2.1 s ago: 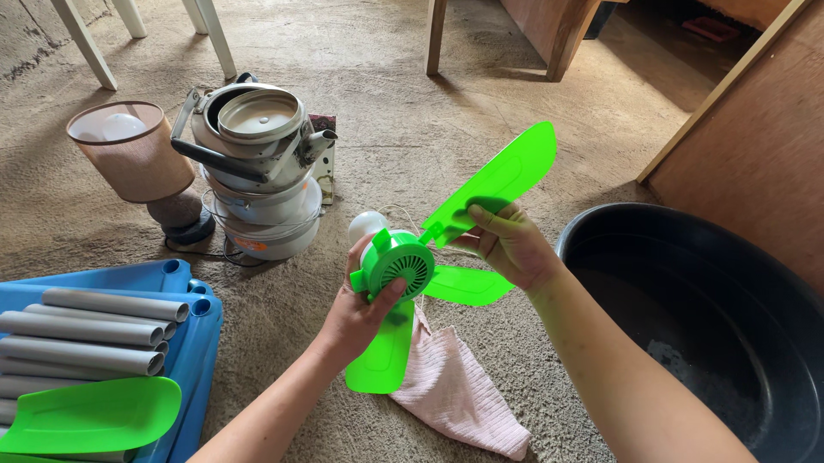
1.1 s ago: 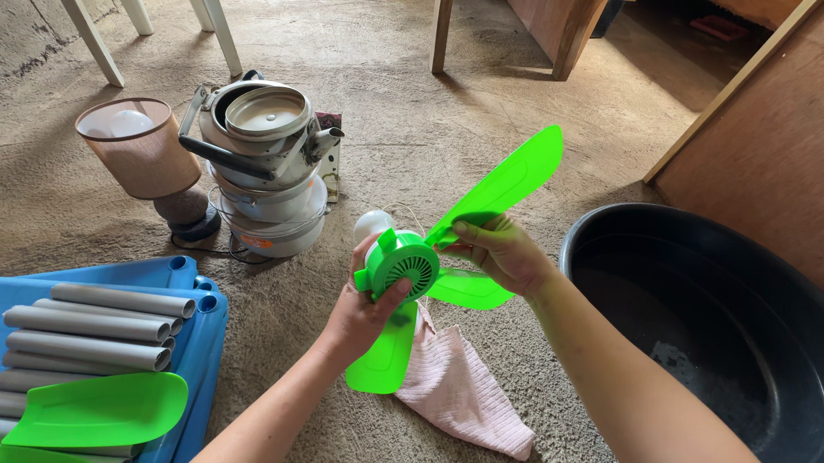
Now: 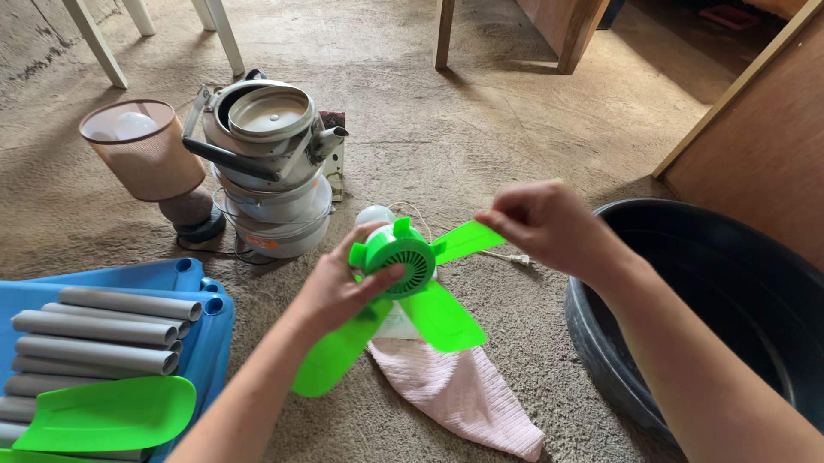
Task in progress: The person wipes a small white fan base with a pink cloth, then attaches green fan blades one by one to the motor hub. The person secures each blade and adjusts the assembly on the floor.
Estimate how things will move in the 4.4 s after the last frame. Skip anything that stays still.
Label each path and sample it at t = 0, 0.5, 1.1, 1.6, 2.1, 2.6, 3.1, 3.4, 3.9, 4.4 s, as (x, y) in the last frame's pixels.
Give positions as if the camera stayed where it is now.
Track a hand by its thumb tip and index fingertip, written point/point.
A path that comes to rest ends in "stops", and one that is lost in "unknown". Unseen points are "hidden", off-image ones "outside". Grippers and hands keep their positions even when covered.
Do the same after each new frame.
small fan with green hub and white base: (400, 264) (411, 260) (405, 264) (402, 246) (393, 242) (392, 263) (390, 277) (392, 274) stops
green fan blade: (474, 237) (507, 234) (511, 253) (508, 205) (472, 144) (462, 151) (478, 176) (475, 160) (455, 149) (463, 155)
left hand: (401, 272)/(390, 229) (414, 267)/(407, 224) (411, 267)/(408, 233) (403, 253)/(393, 213) (384, 252)/(372, 214) (380, 275)/(359, 241) (401, 295)/(371, 231) (408, 287)/(386, 239) (409, 276)/(388, 235) (409, 277)/(393, 231)
right hand: (480, 226)/(487, 227) (454, 250)/(455, 246) (452, 257)/(468, 260) (442, 228)/(447, 224) (514, 186)/(499, 186) (452, 222)/(459, 207) (424, 249)/(417, 246) (421, 242)/(421, 237) (412, 238)/(419, 237) (463, 144)/(455, 134)

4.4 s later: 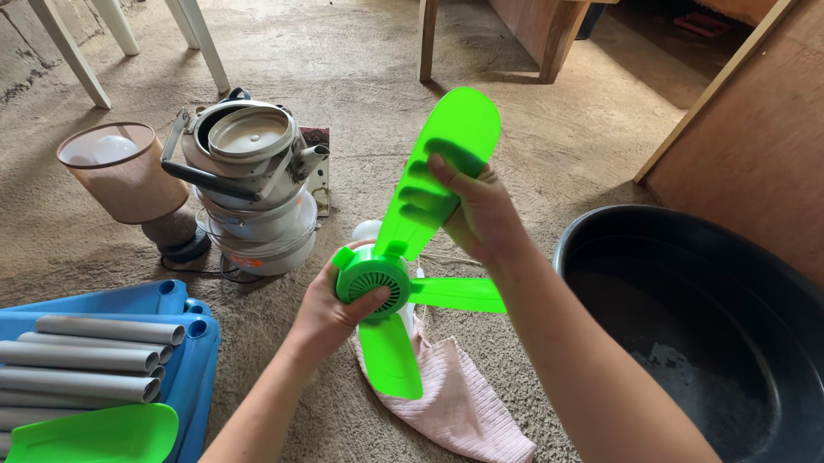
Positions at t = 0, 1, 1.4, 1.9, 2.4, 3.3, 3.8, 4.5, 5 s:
green fan blade: (440, 171) (443, 174) (450, 178) (472, 211) (463, 207) (462, 255) (453, 287) (441, 291) (451, 300)
left hand: (391, 294)/(375, 247) (388, 288)/(367, 249) (395, 289)/(374, 246) (378, 258)/(352, 241) (363, 223)/(351, 235) (399, 235)/(372, 217) (382, 222)/(370, 243) (411, 224)/(389, 237) (355, 343)/(346, 339)
right hand: (440, 160)/(431, 150) (434, 163)/(432, 155) (444, 166)/(441, 158) (429, 312)/(423, 299) (413, 301)/(412, 306) (436, 253)/(445, 221) (440, 274)/(444, 272) (435, 280)/(442, 276) (443, 292)/(452, 290)

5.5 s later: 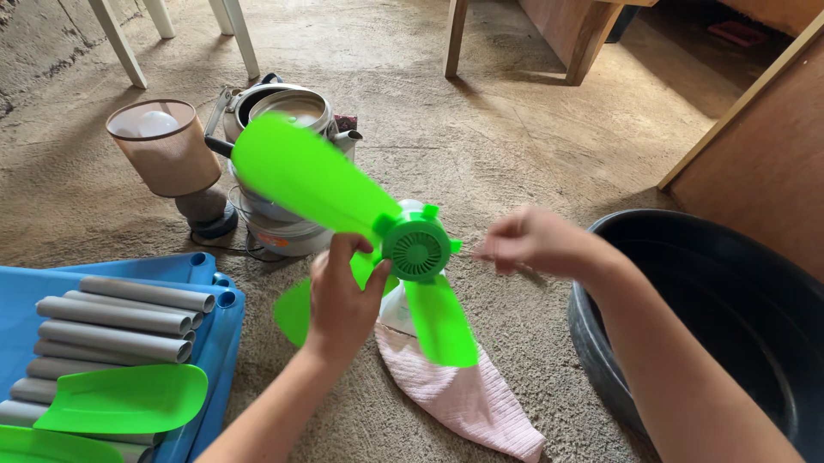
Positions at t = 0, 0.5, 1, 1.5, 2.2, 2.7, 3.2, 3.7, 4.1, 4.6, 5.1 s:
small fan with green hub and white base: (416, 250) (458, 266) (428, 262) (409, 239) (424, 242) (425, 241) (396, 238) (385, 236) stops
green fan blade: (442, 322) (424, 314) (317, 257) (316, 202) (327, 246) (327, 241) (307, 243) stops
green fan blade: (126, 399) (126, 399) (126, 399) (126, 399) (126, 399) (126, 399) (126, 399) (126, 399) (139, 402) (285, 297) (417, 255)
left hand: (389, 261)/(365, 243) (446, 301)/(416, 251) (470, 283)/(410, 202) (423, 269)/(407, 184) (440, 284)/(414, 193) (436, 281)/(416, 186) (409, 285)/(389, 192) (255, 311)/(239, 271) (171, 377)/(200, 357) (279, 278)/(283, 258) (339, 266)/(339, 259)
right hand: (476, 252)/(477, 261) (469, 192)/(469, 196) (481, 222)/(480, 238) (474, 223)/(472, 238) (474, 199)/(476, 224) (461, 219)/(461, 236) (434, 277)/(431, 293) (309, 275)/(313, 297) (262, 266)/(270, 286) (301, 304)/(303, 290) (464, 265)/(448, 258)

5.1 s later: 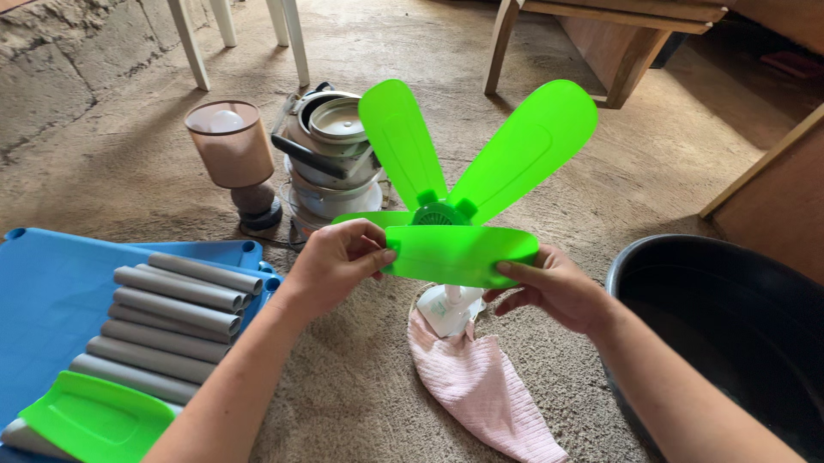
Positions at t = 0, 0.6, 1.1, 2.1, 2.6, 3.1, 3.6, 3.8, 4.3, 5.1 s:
small fan with green hub and white base: (438, 221) (452, 227) (442, 231) (447, 234) (448, 235) (447, 234) (452, 237) (453, 238) (450, 237) (444, 233)
green fan blade: (373, 219) (361, 235) (351, 233) (356, 247) (361, 258) (360, 259) (361, 258) (364, 264) (369, 269) (417, 283)
green fan blade: (460, 255) (555, 280) (536, 277) (534, 274) (540, 272) (538, 270) (533, 268) (534, 267) (528, 258) (566, 214)
left hand: (391, 256)/(390, 251) (465, 220)/(443, 193) (441, 194)/(415, 185) (441, 198)/(416, 203) (436, 197)/(417, 210) (437, 197)/(416, 211) (445, 199)/(424, 211) (443, 202)/(423, 214) (433, 203)/(418, 211) (417, 209)/(434, 241)
right hand: (507, 265)/(490, 259) (576, 293)/(567, 285) (552, 282)/(549, 272) (552, 273)/(552, 268) (558, 272)/(559, 265) (557, 270)/(555, 260) (551, 265)/(554, 262) (549, 262)/(556, 263) (556, 258)/(559, 261) (525, 247)/(514, 243)

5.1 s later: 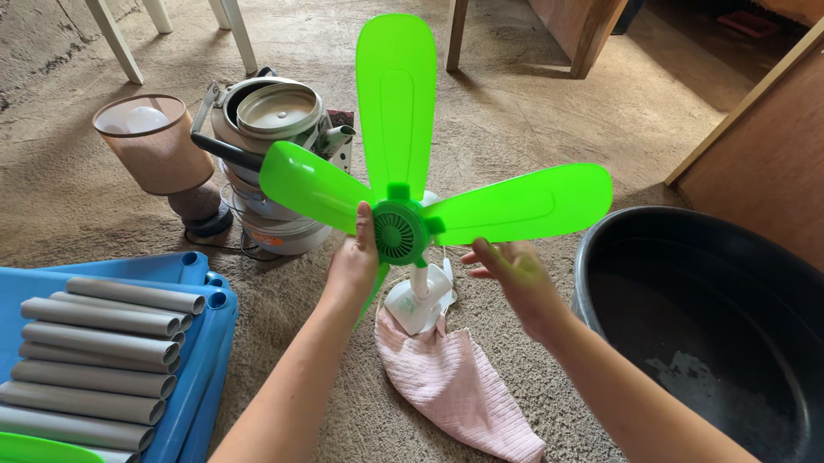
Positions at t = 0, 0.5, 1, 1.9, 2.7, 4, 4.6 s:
small fan with green hub and white base: (398, 233) (383, 233) (401, 234) (408, 238) (397, 234) (372, 241) (372, 241)
green fan blade: (373, 289) (363, 315) (377, 329) (371, 335) (365, 321) (343, 343) (343, 343)
green fan blade: (521, 206) (493, 167) (497, 157) (508, 169) (500, 163) (482, 170) (482, 170)
green fan blade: (41, 450) (41, 450) (41, 450) hidden hidden outside outside
left hand: (364, 210)/(391, 240) (394, 267)/(327, 197) (415, 273)/(394, 196) (415, 282)/(407, 199) (416, 278)/(398, 181) (41, 427)/(13, 420) (87, 416)/(67, 410)
right hand: (480, 245)/(472, 238) (438, 211)/(433, 216) (441, 206)/(438, 214) (444, 207)/(442, 207) (462, 233)/(448, 242) (260, 266)/(292, 279) (308, 261)/(315, 289)

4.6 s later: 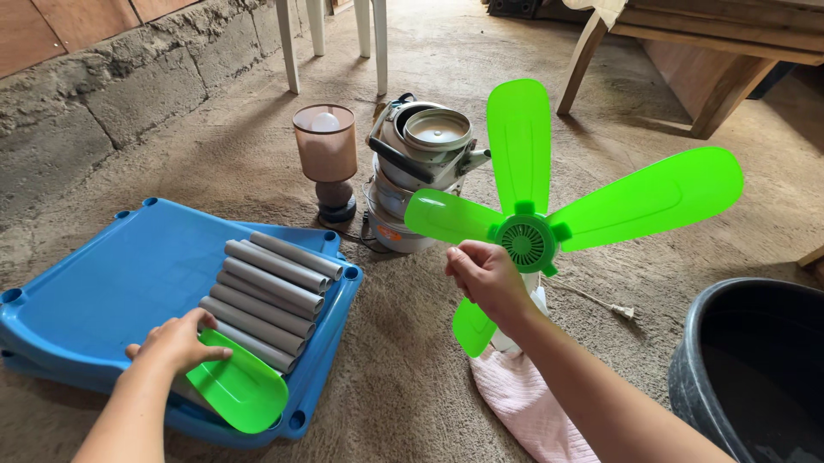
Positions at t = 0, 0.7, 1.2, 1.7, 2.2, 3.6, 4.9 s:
small fan with green hub and white base: (525, 242) (525, 242) (525, 242) (533, 223) (529, 237) (541, 235) (540, 236)
green fan blade: (475, 323) (475, 323) (475, 323) (493, 323) (510, 323) (611, 323) (609, 324)
green fan blade: (650, 195) (650, 195) (650, 195) (641, 173) (614, 153) (526, 142) (528, 141)
green fan blade: (237, 381) (401, 229) (610, 265) (671, 288) (655, 286) (670, 200) (668, 197)
left hand: (227, 345)/(213, 337) (335, 206)/(337, 209) (533, 250)/(530, 249) (558, 253)/(536, 227) (522, 280)/(544, 202) (556, 254)/(518, 211) (555, 255)/(521, 211)
right hand: (448, 252)/(448, 276) (448, 337)/(438, 296) (579, 271)/(562, 276) (632, 295)/(604, 295) (613, 295)/(591, 289) (618, 220)/(607, 222) (616, 218)/(606, 219)

